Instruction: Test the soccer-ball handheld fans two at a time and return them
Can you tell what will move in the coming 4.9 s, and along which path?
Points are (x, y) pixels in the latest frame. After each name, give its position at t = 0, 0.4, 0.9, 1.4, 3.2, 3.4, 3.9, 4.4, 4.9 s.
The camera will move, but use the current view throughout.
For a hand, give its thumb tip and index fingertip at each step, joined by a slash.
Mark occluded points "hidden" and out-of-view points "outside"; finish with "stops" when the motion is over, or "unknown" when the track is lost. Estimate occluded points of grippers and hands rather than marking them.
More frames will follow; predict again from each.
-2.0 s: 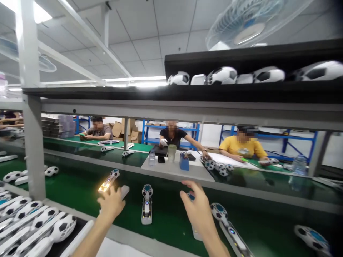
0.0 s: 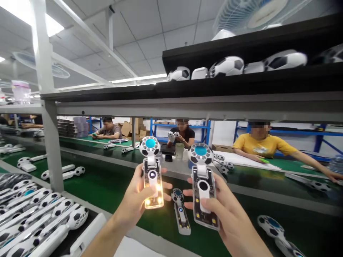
soccer-ball handheld fan: (204, 187) (193, 185) (183, 191) (184, 190) hidden (193, 204) (186, 217) (188, 224) hidden
soccer-ball handheld fan with amber lights: (152, 174) (164, 183) (164, 183) (162, 183) (160, 180) (158, 180) (163, 184) (175, 202) (185, 214)
left hand: (159, 182)/(157, 166) (162, 197)/(162, 173) (157, 196)/(158, 177) (158, 205)/(160, 179) (156, 187)/(162, 175) (155, 186)/(162, 174) (160, 190)/(165, 178) (175, 211)/(177, 187) (184, 238)/(190, 200)
right hand: (200, 193)/(201, 172) (188, 193)/(193, 173) (179, 199)/(184, 175) (180, 204)/(180, 178) unknown

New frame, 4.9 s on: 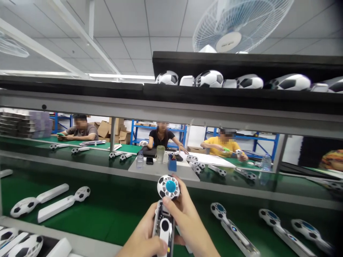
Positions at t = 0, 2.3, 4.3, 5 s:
soccer-ball handheld fan with amber lights: (166, 218) outside hidden hidden
soccer-ball handheld fan: (64, 203) hidden (120, 213) (165, 209)
right hand: (165, 192)/(172, 176) outside (98, 233)/(102, 223) (170, 206)/(171, 201)

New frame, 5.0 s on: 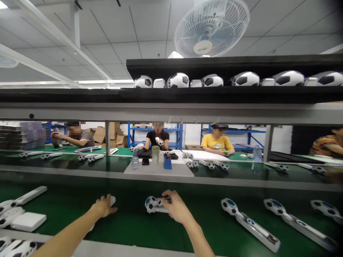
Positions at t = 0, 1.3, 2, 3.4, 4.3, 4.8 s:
soccer-ball handheld fan: hidden (126, 182) (125, 192) (127, 200) (130, 203) (109, 205)
soccer-ball handheld fan: (159, 205) (171, 172) (157, 182) (152, 189) hidden hidden
right hand: (163, 200)/(164, 196) (177, 176)/(169, 172) (147, 192)/(157, 170) (142, 198)/(152, 173) unknown

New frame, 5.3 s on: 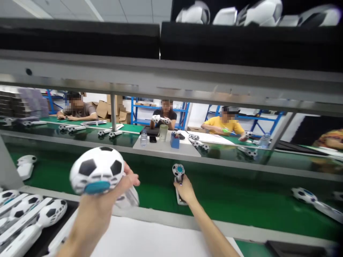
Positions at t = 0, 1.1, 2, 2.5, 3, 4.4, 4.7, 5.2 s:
soccer-ball handheld fan: (107, 180) (98, 211) outside hidden hidden hidden hidden hidden
soccer-ball handheld fan: (180, 183) hidden (211, 193) stops
soccer-ball handheld fan: (31, 177) (31, 177) (110, 179) (121, 179) (131, 175) (147, 172) (151, 176) (150, 178)
soccer-ball handheld fan: (50, 195) (50, 195) (129, 198) (147, 198) (166, 181) (187, 169) (183, 172) (180, 172)
left hand: (132, 172)/(123, 167) (61, 151)/(89, 139) unknown
right hand: (172, 175)/(174, 171) outside/(114, 196) outside (145, 203)/(147, 192) (164, 177)/(163, 182) (185, 178)/(177, 157) (178, 184)/(179, 154) (177, 189)/(178, 151)

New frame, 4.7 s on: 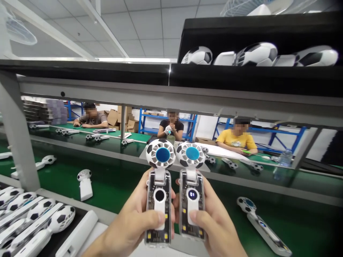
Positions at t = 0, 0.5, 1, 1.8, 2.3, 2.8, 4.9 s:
soccer-ball handheld fan: (159, 193) (159, 195) (159, 195) (131, 197) (113, 190) (148, 195) (239, 220)
soccer-ball handheld fan: (192, 191) (190, 191) (192, 193) (228, 232) hidden hidden hidden
soccer-ball handheld fan: (38, 166) (38, 166) (38, 166) (38, 166) (38, 166) (38, 166) (135, 161)
left hand: (170, 213)/(167, 186) (171, 228)/(169, 191) (170, 219)/(169, 193) (145, 181)/(141, 183) (133, 181)/(128, 177) (156, 193)/(149, 184) (136, 163)/(139, 155)
right hand: (186, 205)/(187, 171) (185, 211)/(186, 169) (187, 206)/(184, 173) (189, 199)/(189, 196) unknown

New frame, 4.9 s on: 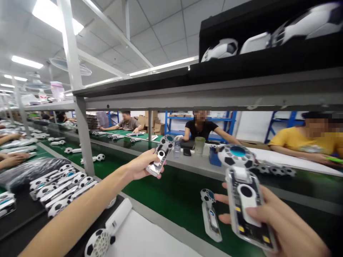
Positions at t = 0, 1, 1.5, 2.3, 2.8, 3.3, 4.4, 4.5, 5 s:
soccer-ball handheld fan: (245, 196) (215, 183) (225, 186) (209, 187) (180, 173) (191, 170) (195, 168) hidden hidden
soccer-ball handheld fan: (160, 156) (185, 180) (189, 184) (186, 187) (177, 182) (178, 183) (179, 182) (179, 181) (132, 176)
left hand: (162, 160)/(165, 153) (192, 206)/(191, 186) (194, 209)/(195, 190) (195, 226)/(199, 192) (193, 212)/(196, 190) (190, 211)/(196, 190) (190, 208)/(195, 189) (190, 203)/(196, 189) (151, 167)/(147, 172)
right hand: (238, 201)/(233, 183) (223, 221)/(217, 179) (220, 217)/(215, 172) (215, 220)/(210, 175) (214, 205)/(212, 176) (217, 207)/(218, 177) (212, 209)/(215, 173) (214, 203)/(211, 181) unknown

